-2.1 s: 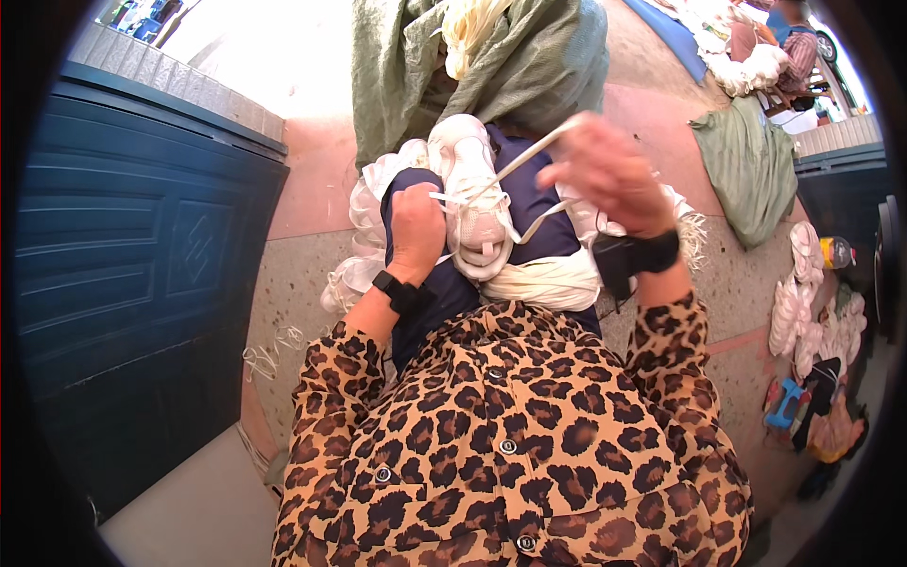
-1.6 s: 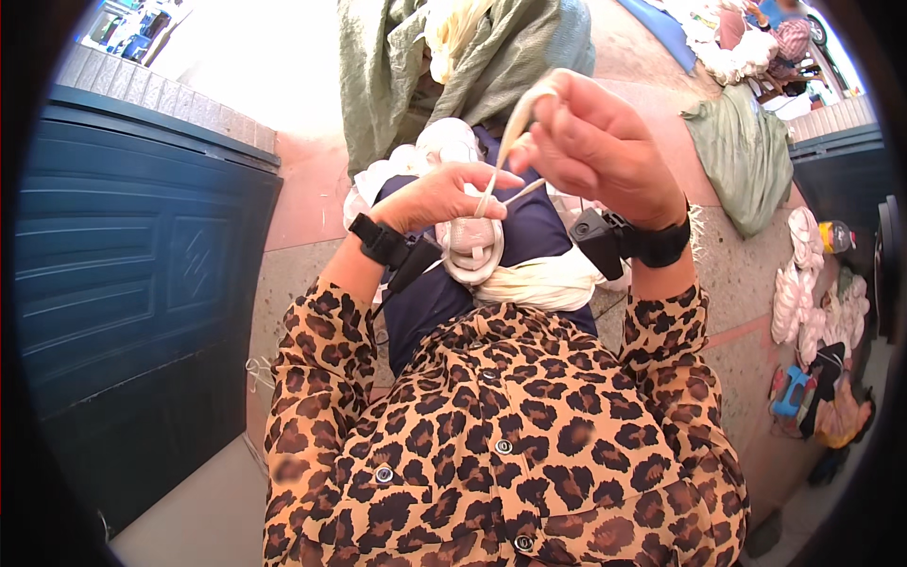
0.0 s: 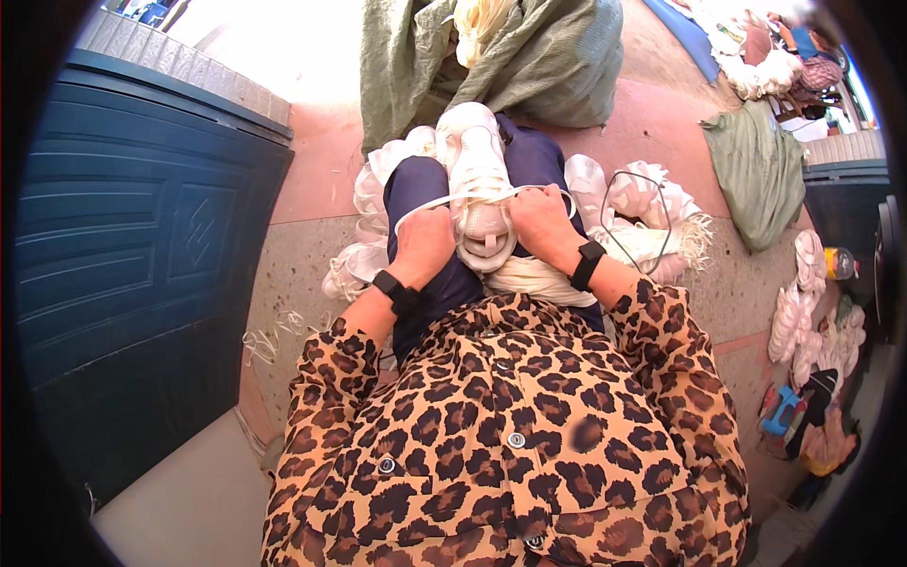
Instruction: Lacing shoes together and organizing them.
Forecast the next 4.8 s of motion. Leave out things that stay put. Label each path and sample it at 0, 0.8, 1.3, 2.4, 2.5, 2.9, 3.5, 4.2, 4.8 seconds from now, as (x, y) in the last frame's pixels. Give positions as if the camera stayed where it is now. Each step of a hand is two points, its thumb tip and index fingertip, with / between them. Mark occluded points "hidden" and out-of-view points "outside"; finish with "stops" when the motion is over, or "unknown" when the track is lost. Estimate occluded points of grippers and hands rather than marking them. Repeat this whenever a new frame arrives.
white shoe upper: hidden hidden hidden (358, 270) (358, 270) (330, 261) (395, 172) (489, 196) (476, 191)
flat white shoelace: hidden hidden hidden hidden (534, 250) (544, 70) (564, 160) (572, 216) (515, 221)
left hand: (446, 222)/(442, 226) (464, 223)/(454, 223) (460, 214)/(458, 211) (351, 264)/(352, 271) (363, 269)/(363, 279) (291, 266)/(294, 265) (356, 221)/(364, 228) (476, 289)/(480, 264) (461, 268)/(464, 251)
right hand: (519, 215)/(515, 211) (514, 218)/(516, 211) (516, 210)/(515, 208) (553, 249)/(553, 251) (557, 239)/(557, 240) (590, 73)/(560, 53) (387, 203)/(386, 200) (599, 153)/(594, 154) (505, 222)/(519, 208)

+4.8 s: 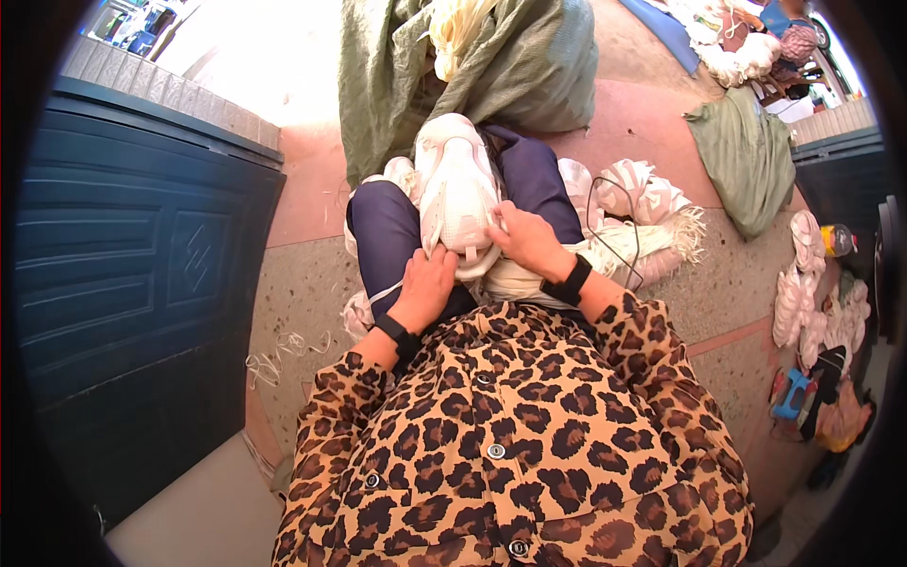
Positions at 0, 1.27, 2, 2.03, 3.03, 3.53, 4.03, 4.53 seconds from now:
flat white shoelace: (499, 230) (493, 231) (510, 232) (505, 233) (469, 182) (465, 179) (468, 162) (451, 180)
left hand: (449, 280)/(451, 263) (463, 217)/(480, 234) (500, 231)/(494, 237) (494, 224)/(488, 228) (461, 183)/(453, 183) (457, 183)/(450, 180) (451, 181)/(450, 172) (221, 203)/(220, 208)
right hand: (489, 231)/(502, 216) (490, 243)/(473, 238) (499, 174)/(489, 174) (501, 171)/(491, 168) (478, 180)/(483, 183) (473, 177)/(472, 177) (466, 176)/(466, 164) (597, 178)/(587, 169)

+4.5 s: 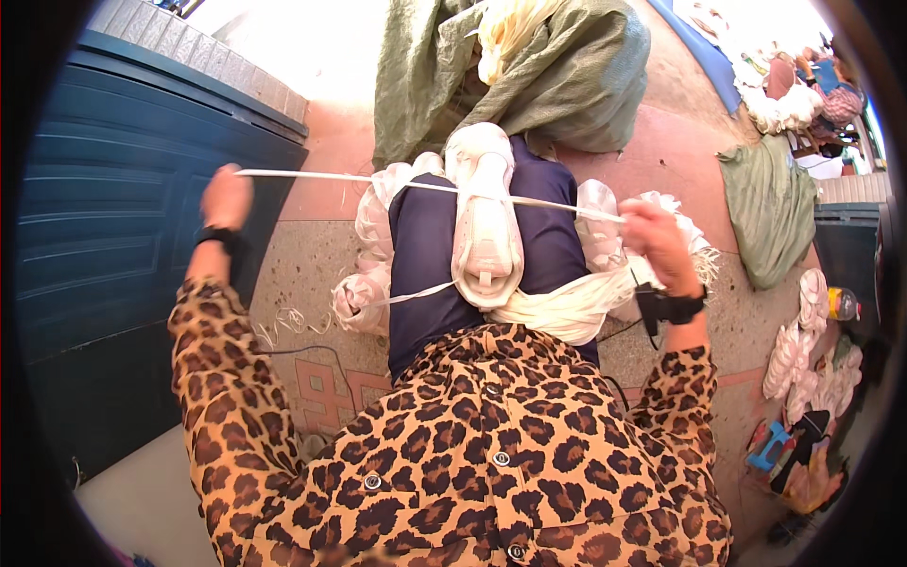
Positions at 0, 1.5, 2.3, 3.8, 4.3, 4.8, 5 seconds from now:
flat white shoelace: (482, 194) (521, 194) (523, 190) (519, 189) (510, 198) (479, 183) (477, 183)
left hand: (239, 177)/(237, 181) (501, 195)/(504, 203) (499, 196)/(500, 202) (497, 211)/(490, 211) (450, 223)/(452, 212) (460, 194)/(457, 197) (465, 195)/(460, 195)
right hand: (629, 219)/(620, 207) (532, 223)/(534, 205) (539, 218)/(537, 209) (512, 215)/(508, 211) (476, 278)/(473, 271) (483, 187)/(493, 186) (482, 187)/(494, 188)

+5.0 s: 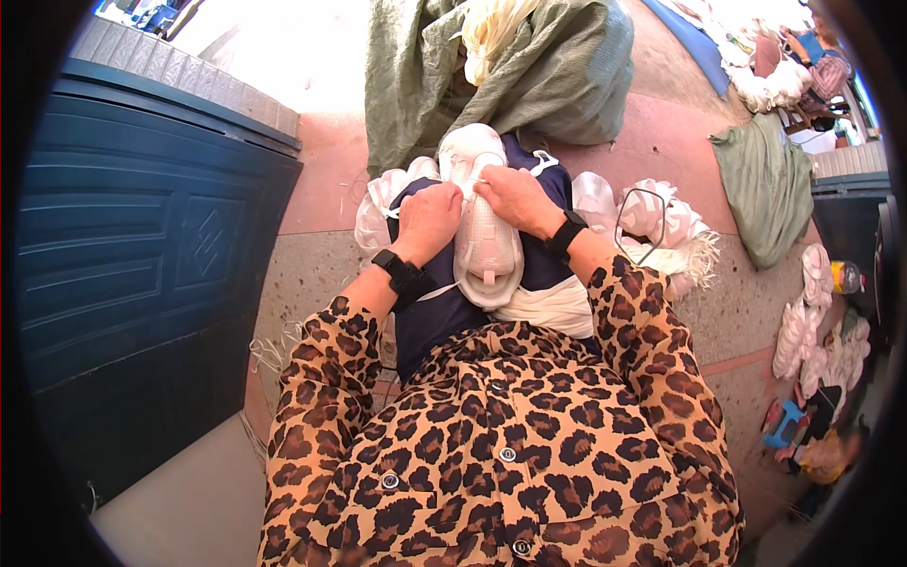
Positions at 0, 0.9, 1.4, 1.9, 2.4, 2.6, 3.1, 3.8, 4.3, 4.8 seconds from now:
flat white shoelace: (472, 184) (513, 188) (513, 186) (477, 200) (475, 201) (476, 201) (513, 186) (517, 195) (503, 190) (547, 139)
left hand: (461, 197)/(456, 198) (462, 210)/(463, 213) (458, 213)/(458, 208) (465, 194)/(463, 195) (469, 203)/(459, 204) (470, 215)/(464, 209) (469, 220)/(474, 203) (511, 203)/(508, 205) (489, 201)/(488, 205) (475, 184)/(472, 182)
right hand: (477, 188)/(489, 188) (473, 217)/(476, 213) (475, 214)/(478, 210) (478, 205)/(489, 204) (478, 208)/(490, 203) (479, 207)/(489, 203) (481, 213)/(484, 211) (525, 192)/(505, 187) (506, 192)/(490, 187) (654, 72)/(630, 69)

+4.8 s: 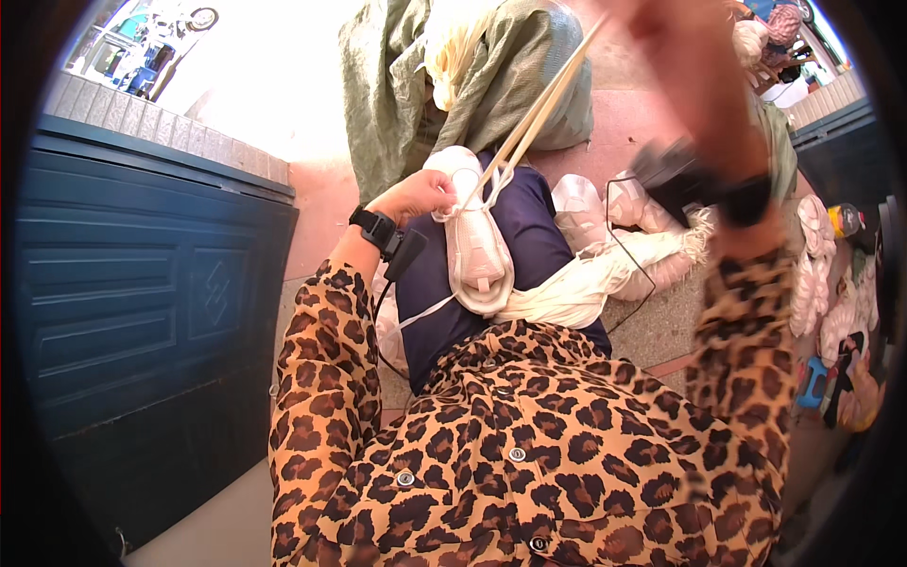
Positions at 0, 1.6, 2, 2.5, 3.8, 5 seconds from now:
flat white shoelace: (507, 149) (509, 148) (510, 144) (506, 277) (487, 269) (471, 205)
left hand: (456, 203)/(453, 202) (446, 208)/(437, 219) (459, 174)/(464, 173) (513, 316)/(506, 310) (484, 212)/(471, 205) (169, 203)/(173, 222)
right hand: (575, 64)/(555, 68) (564, 206)/(558, 205) (604, 162)/(598, 160) (526, 222)/(522, 230) (494, 273)/(497, 286) unknown

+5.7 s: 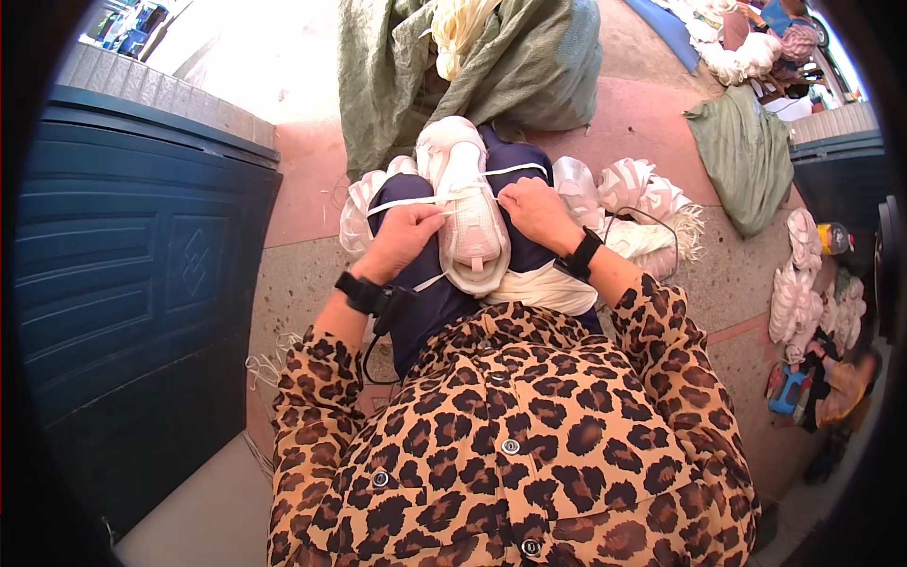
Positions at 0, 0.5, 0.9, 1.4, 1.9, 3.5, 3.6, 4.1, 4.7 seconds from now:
flat white shoelace: (465, 191) (465, 190) (465, 186) (465, 185) (467, 185) (460, 197) (460, 199) (484, 171) (521, 149)
left hand: (440, 216)/(446, 215) (436, 209)/(436, 210) (440, 199)/(437, 203) (452, 219)/(440, 213) (447, 194)/(441, 191) (438, 195)/(438, 191) (439, 198)/(438, 197) (430, 172)/(433, 164) (390, 137)/(401, 146)
right hand: (503, 198)/(505, 200) (498, 202)/(504, 203) (495, 202)/(496, 200) (492, 209)/(504, 205) (496, 202)/(495, 201) (465, 208)/(470, 211) (461, 210)/(468, 212) (704, 54)/(694, 65) (830, 78)/(828, 75)

